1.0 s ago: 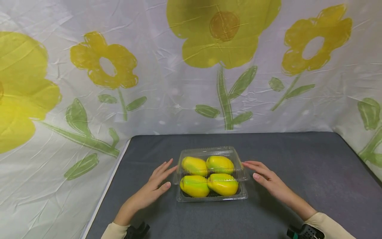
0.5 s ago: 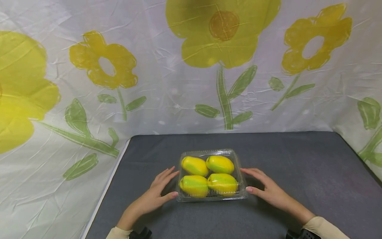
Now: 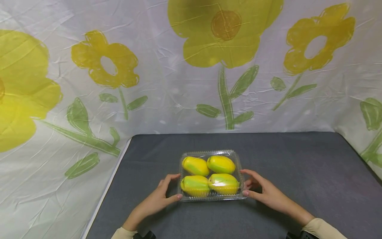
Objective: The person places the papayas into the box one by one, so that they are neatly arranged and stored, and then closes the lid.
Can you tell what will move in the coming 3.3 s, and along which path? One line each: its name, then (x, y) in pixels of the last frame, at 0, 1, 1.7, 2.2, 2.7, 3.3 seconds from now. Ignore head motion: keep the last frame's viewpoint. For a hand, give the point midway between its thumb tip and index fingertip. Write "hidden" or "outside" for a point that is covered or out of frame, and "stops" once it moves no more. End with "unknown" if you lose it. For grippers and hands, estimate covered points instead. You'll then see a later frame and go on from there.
clear plastic clamshell box of papayas: (211, 176) (211, 176) (210, 174) (211, 172) (207, 162) (204, 153)
left hand: (179, 184) (179, 185) (179, 182) (180, 180) (178, 170) unknown
right hand: (238, 180) (237, 180) (237, 179) (236, 180) (229, 169) (226, 160)

